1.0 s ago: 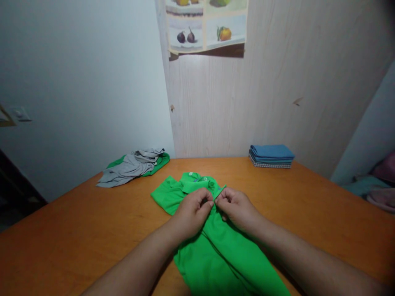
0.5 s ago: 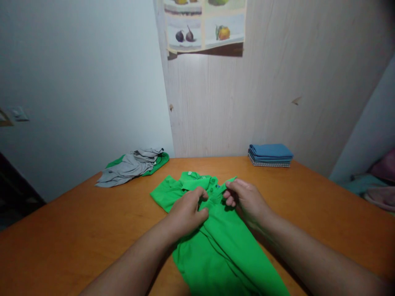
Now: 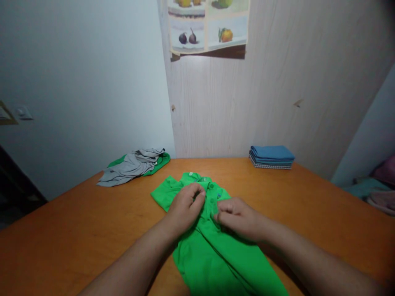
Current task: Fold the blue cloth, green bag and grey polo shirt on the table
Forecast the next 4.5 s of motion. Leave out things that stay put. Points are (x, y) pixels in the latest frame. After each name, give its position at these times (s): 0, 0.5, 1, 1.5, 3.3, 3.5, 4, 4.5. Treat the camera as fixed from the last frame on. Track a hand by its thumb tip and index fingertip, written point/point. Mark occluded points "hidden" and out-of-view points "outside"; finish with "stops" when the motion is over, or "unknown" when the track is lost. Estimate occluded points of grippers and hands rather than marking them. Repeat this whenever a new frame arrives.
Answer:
green polo shirt: (216, 241) (216, 239) (215, 238) (215, 233) (218, 242) (218, 236) (212, 213) (216, 222)
left hand: (205, 194)/(205, 199) (196, 198)/(203, 197) (198, 192)/(194, 185) unknown
right hand: (218, 218)/(229, 223) (228, 184)/(228, 201) (222, 207)/(223, 207) (240, 176)/(238, 177) (224, 201)/(236, 205) (239, 180)/(244, 187) (292, 160)/(297, 165) (269, 162)/(270, 169)

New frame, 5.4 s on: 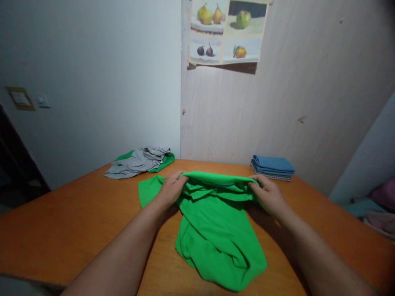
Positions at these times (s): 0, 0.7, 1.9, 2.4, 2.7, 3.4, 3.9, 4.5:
green polo shirt: (216, 222) (217, 230) (217, 233) stops
right hand: (248, 184)/(246, 184) (244, 195)/(246, 196) (226, 216)/(223, 215) (227, 213)/(220, 207) (226, 220)/(217, 215) (235, 222)/(237, 217) (236, 206)/(235, 208) (229, 196)/(227, 193)

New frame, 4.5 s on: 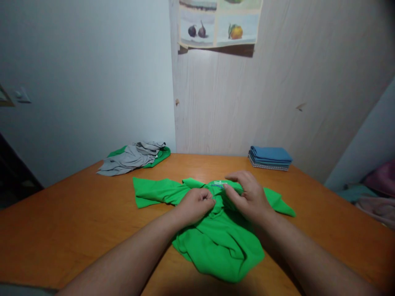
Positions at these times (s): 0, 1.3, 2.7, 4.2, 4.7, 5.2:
left hand: (215, 202)/(208, 207) (209, 201)/(209, 203) (215, 198)/(214, 197) (211, 197)/(205, 189) (211, 200)/(206, 189) (202, 194)/(205, 192)
right hand: (225, 189)/(224, 185) (221, 196)/(219, 199) (220, 198)/(218, 199) (214, 201)/(216, 202) (215, 199)/(218, 201) (217, 201)/(220, 203)

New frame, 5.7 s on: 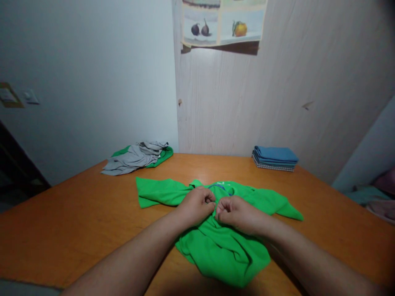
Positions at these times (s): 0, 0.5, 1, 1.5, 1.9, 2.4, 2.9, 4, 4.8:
left hand: (212, 205)/(214, 205) (215, 206)/(213, 205) (211, 206)/(214, 205) (211, 205)/(214, 206) (217, 188)/(214, 189) (221, 195)/(219, 196) (220, 197)/(220, 198) (217, 198)/(209, 189) (216, 201)/(211, 190)
right hand: (220, 219)/(222, 219) (230, 202)/(231, 196) (234, 208)/(230, 205) (228, 208)/(222, 207) (226, 198)/(221, 196) (225, 194)/(223, 195) (222, 194)/(226, 196) (219, 196)/(223, 199) (222, 196)/(223, 200)

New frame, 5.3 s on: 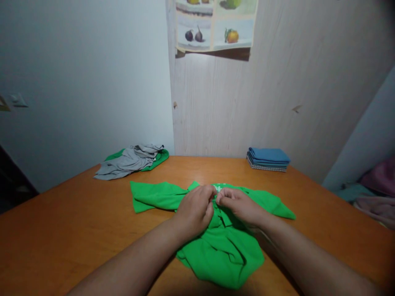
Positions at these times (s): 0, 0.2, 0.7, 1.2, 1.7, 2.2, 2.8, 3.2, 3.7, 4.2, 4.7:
green polo shirt: (216, 234) (215, 234) (213, 230) (213, 229) (212, 223) (214, 228) (214, 230) (214, 229) (212, 229) (213, 227) (214, 226)
left hand: (210, 204)/(216, 202) (212, 205)/(216, 204) (193, 187)/(196, 187) (197, 190)/(192, 190) (184, 176)/(180, 173) (184, 177)/(179, 175) (192, 177)/(190, 180) (186, 181)/(185, 180) (179, 174)/(177, 174) (183, 173)/(179, 175) (195, 180)/(190, 180)
right hand: (215, 200)/(221, 203) (215, 200)/(220, 204) (231, 181)/(234, 188) (236, 193)/(240, 197) (237, 179)/(237, 182) (230, 186)/(232, 189) (233, 184)/(229, 183) (232, 183)/(229, 185) (224, 210)/(214, 188) (226, 195)/(219, 188) (228, 190)/(223, 184)

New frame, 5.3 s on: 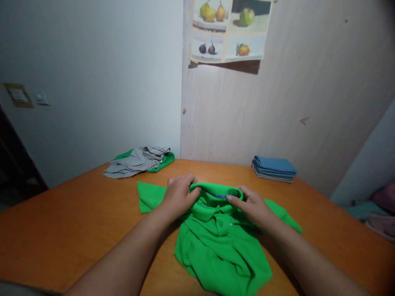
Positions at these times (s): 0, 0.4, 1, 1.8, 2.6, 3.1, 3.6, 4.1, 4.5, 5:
green polo shirt: (219, 235) (219, 236) (219, 238) (220, 239) (219, 236) (218, 230) (218, 230) (215, 230) (215, 228) (215, 226)
left hand: (200, 189)/(195, 190) (215, 206)/(211, 191) (213, 201)/(210, 201) (205, 189)/(198, 195) (195, 205)/(195, 198) (196, 177)/(193, 177) (193, 173)/(192, 178) (187, 170)/(185, 173) (186, 170)/(183, 173) (183, 169)/(180, 170)
right hand: (228, 196)/(229, 197) (229, 196)/(229, 202) (223, 201)/(226, 202) (233, 191)/(233, 201) (239, 197)/(238, 194) (239, 190)/(235, 186) (238, 189)/(235, 189) (240, 186)/(239, 188) (245, 201)/(245, 202) (256, 187)/(253, 187)

